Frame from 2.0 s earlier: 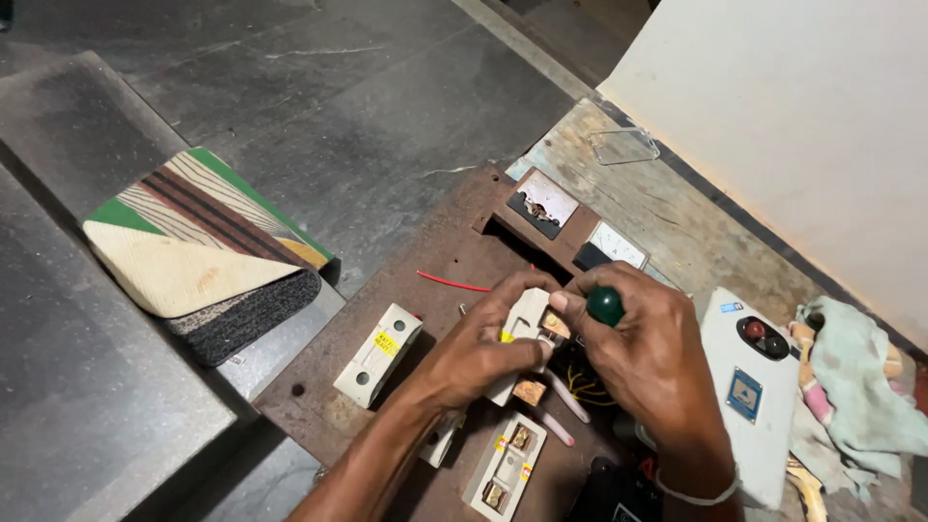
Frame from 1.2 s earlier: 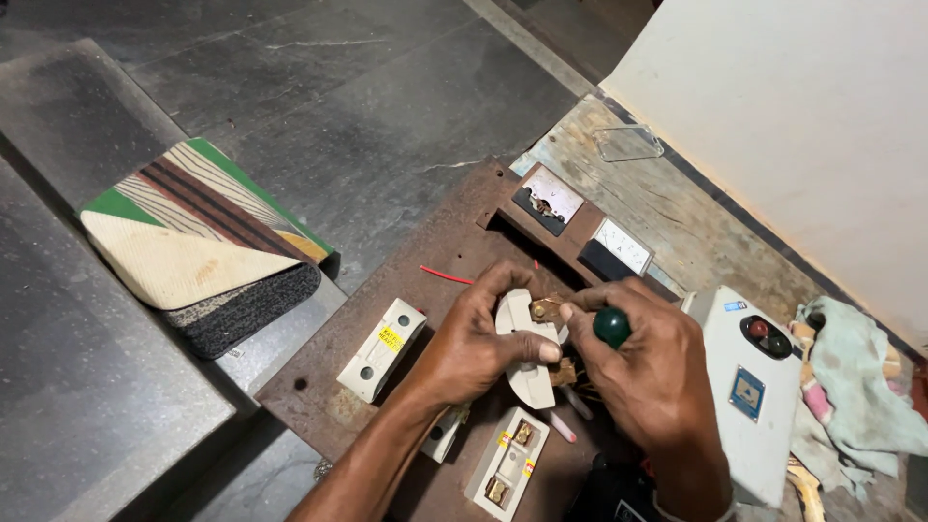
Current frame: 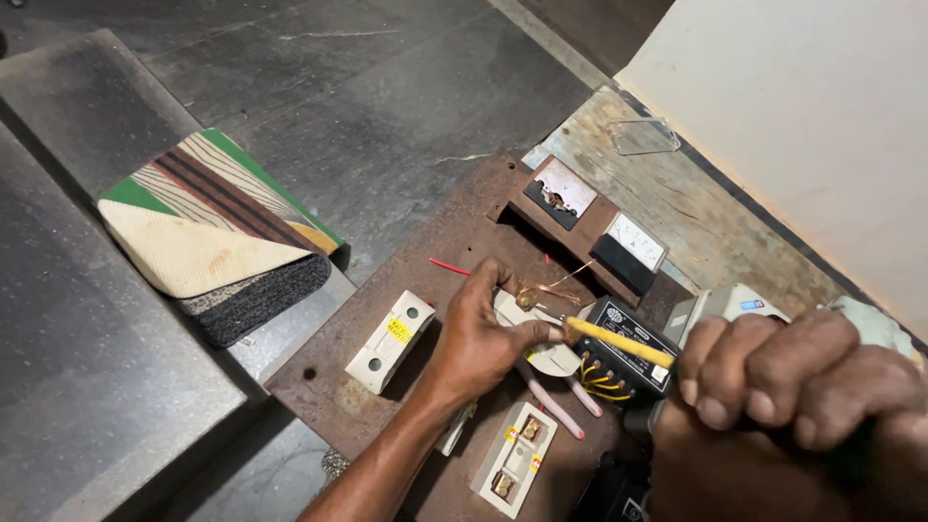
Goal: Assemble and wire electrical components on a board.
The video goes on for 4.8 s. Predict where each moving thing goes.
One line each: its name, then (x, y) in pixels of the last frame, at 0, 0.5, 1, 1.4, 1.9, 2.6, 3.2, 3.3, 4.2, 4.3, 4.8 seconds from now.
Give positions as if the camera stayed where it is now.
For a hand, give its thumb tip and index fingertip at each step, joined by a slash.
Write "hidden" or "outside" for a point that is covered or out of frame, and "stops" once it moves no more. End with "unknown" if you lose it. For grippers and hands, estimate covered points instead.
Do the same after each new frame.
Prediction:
white ceramic fuse carrier with copper wire: (539, 336) (535, 334) (536, 333) (535, 334) (534, 326) (527, 326) (532, 325) (530, 325) (521, 314) (522, 314) (533, 326)
green-handled screwdriver with yellow shaft: (671, 361) (672, 354) (672, 351) (671, 349) (635, 346) (632, 307) (663, 322) (677, 331) (691, 369) (643, 365) (587, 398)
left hand: (561, 335)/(513, 299) (556, 327)/(511, 298) (555, 326)/(507, 300) (556, 326)/(507, 299) (544, 316)/(505, 293) (534, 311)/(503, 292) (541, 314)/(507, 293) (539, 313)/(508, 292) (533, 306)/(496, 285) (534, 302)/(497, 283) (537, 313)/(515, 289)
right hand: (915, 434)/(810, 455) (886, 399)/(758, 404) (900, 425)/(771, 404) (886, 419)/(760, 402) (800, 399)/(728, 416) (671, 326)/(677, 314) (680, 338)/(679, 311) (680, 370)/(691, 311) (728, 368)/(735, 362) (677, 366)/(686, 359) (606, 385)/(610, 374)

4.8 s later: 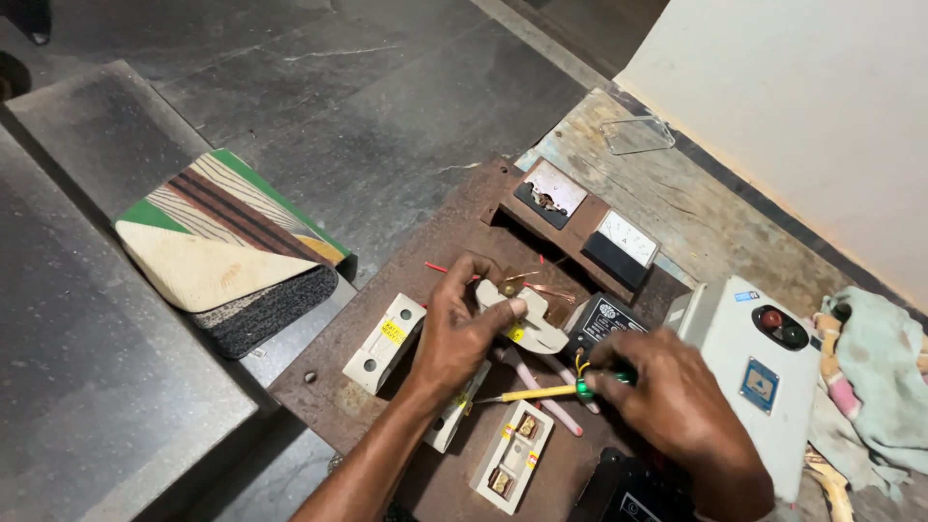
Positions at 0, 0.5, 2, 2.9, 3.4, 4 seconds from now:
white ceramic fuse carrier with copper wire: (521, 319) (521, 322) (528, 322) (527, 338) stops
left hand: (523, 306)/(502, 285) (531, 311)/(510, 288) (553, 334)/(534, 291) (551, 344)/(532, 302) (544, 335)/(530, 293) (551, 345)/(531, 305)
right hand: (597, 375)/(602, 365) (544, 305)/(533, 274) (549, 313)/(549, 307) (537, 289)/(554, 277) (553, 309)/(558, 299) (546, 304)/(549, 286)

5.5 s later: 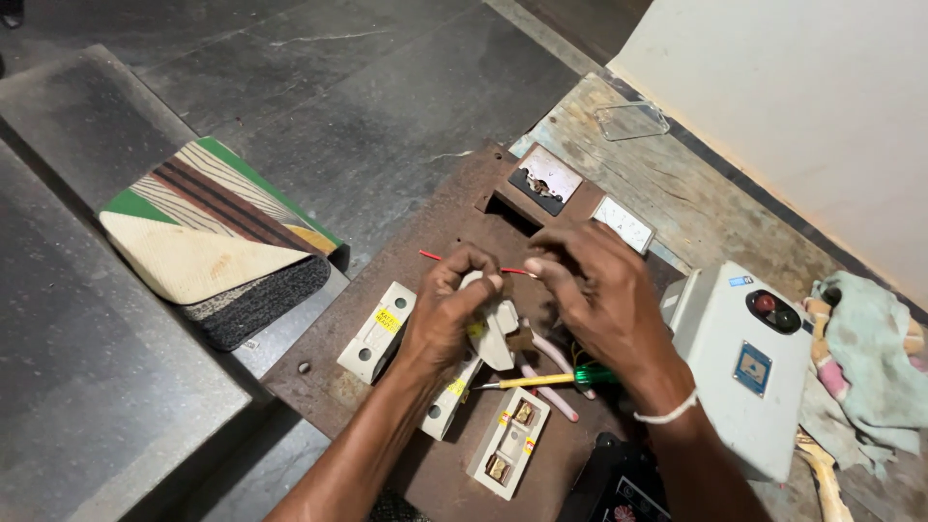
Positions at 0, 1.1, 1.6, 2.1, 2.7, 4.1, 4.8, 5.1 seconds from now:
green-handled screwdriver with yellow shaft: (577, 377) (622, 303) (576, 289) (565, 294) (561, 300) (534, 287) (526, 289) (521, 292)
left hand: (496, 282)/(493, 281) (468, 251)/(468, 265) (463, 257)/(460, 271) (466, 258)/(468, 262) stops
right hand: (535, 265)/(535, 255) (645, 331)/(657, 301) (610, 297)/(651, 262) (599, 309)/(631, 272) (590, 321)/(610, 275) (534, 287)/(553, 214) (539, 302)/(532, 244) (533, 320)/(513, 267)

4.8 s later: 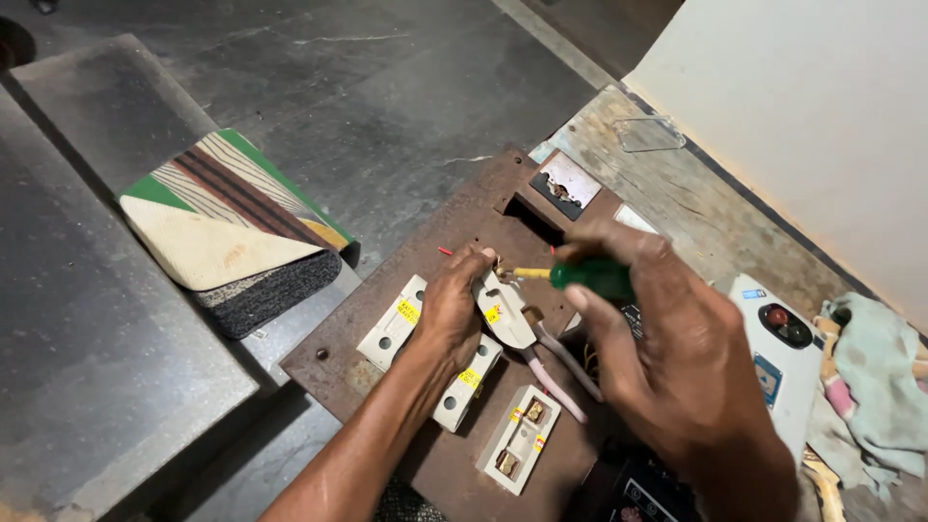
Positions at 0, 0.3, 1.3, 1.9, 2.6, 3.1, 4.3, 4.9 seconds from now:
green-handled screwdriver with yellow shaft: (567, 276) (560, 280) (563, 280) (557, 283) (528, 285) (557, 294) (560, 296) (550, 300)
left hand: (488, 253)/(490, 256) (489, 253)/(492, 260) (491, 254)/(490, 260) (489, 254)/(494, 259) (490, 263)/(493, 265) (485, 266)/(490, 265) (497, 294)/(500, 266) (513, 297)/(502, 266)
right hand: (576, 291)/(574, 233) (568, 309)/(553, 256) (575, 293)/(581, 229) (560, 293)/(551, 262) (644, 274)/(589, 321) (681, 284)/(612, 320) (691, 304)/(653, 350) (665, 332)/(640, 371)

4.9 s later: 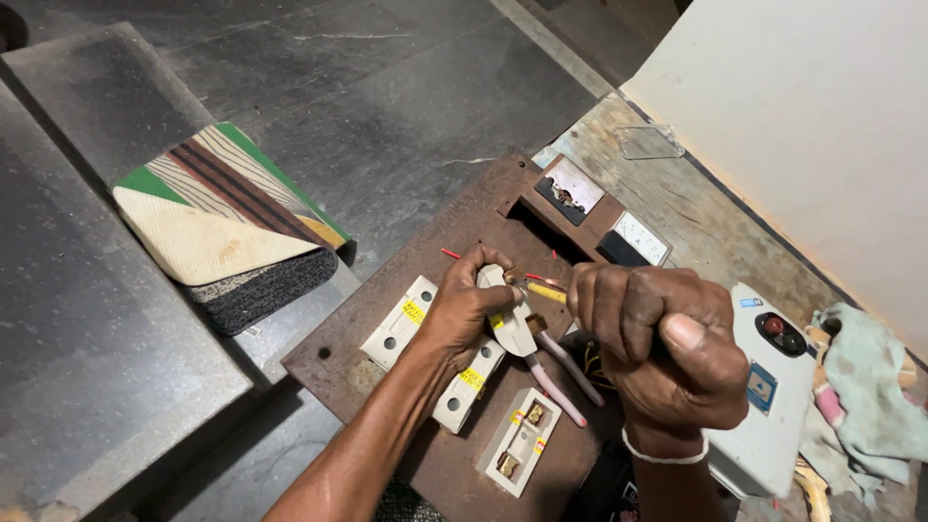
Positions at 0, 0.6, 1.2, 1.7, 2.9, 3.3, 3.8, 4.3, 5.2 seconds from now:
white ceramic fuse carrier with copper wire: (506, 313) (506, 315) (507, 314) (506, 312) (503, 312) (506, 309) (505, 309) (503, 306) (487, 280)
green-handled screwdriver with yellow shaft: (564, 297) (544, 311) (568, 315) (567, 316) (557, 310) (590, 319) (576, 324) (568, 323) (625, 336)
left hand: (519, 296)/(508, 265) (519, 292)/(509, 267) (524, 296)/(509, 268) (522, 293)/(507, 266) (519, 293)/(505, 267) (517, 290)/(501, 267) (516, 292)/(502, 262) (515, 288)/(502, 261) (489, 265)/(490, 252)
right hand: (680, 330)/(651, 369) (606, 381)/(612, 413) (662, 358)/(646, 391) (666, 377)/(647, 403) (646, 362)/(610, 389) (772, 348)/(669, 354) (692, 379)/(643, 410) (681, 367)/(613, 395) (708, 313)/(710, 322)

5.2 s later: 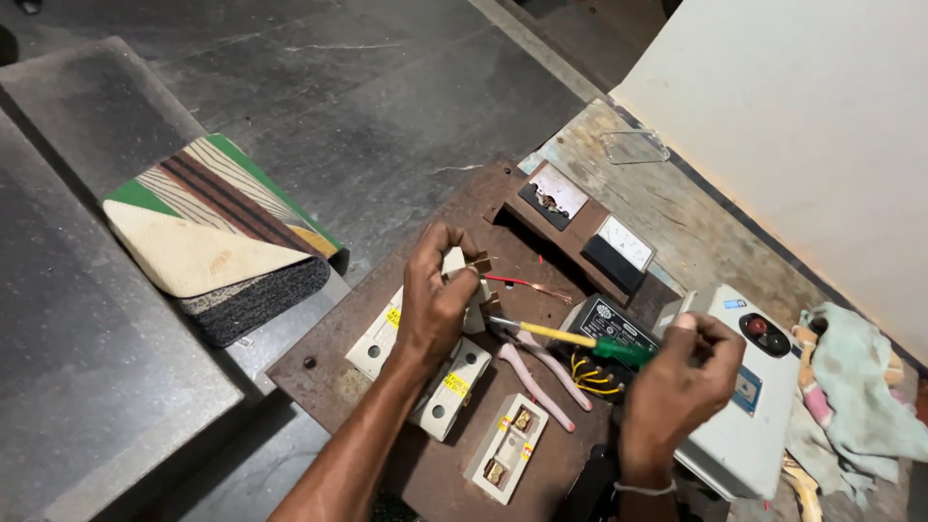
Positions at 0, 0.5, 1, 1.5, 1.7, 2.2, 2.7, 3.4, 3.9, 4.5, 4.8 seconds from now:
white ceramic fuse carrier with copper wire: (465, 290) (476, 275) (488, 303) (489, 301) (493, 302) (495, 306) (499, 316) (500, 317) (499, 327) (505, 323) (513, 301)
green-handled screwdriver with yellow shaft: (603, 345) (532, 375) stops
left hand: (467, 274)/(468, 261) (481, 286)/(485, 260) (490, 272)/(510, 263) (489, 258)/(497, 260) (495, 267)/(500, 266) (513, 296)/(514, 274) (521, 299)/(515, 284) (498, 296)/(509, 282) (508, 305)/(519, 294) (528, 304)/(523, 305) (528, 304)/(533, 288)
right hand: (688, 319)/(691, 327) (514, 282)/(512, 259) (529, 270)/(535, 263) (519, 290)/(518, 271) (516, 291)/(520, 276) (527, 290)/(529, 273) (534, 289)/(535, 275) (527, 301)/(527, 287) (553, 273)/(548, 268) (542, 297)/(541, 282) (560, 288)/(551, 313)

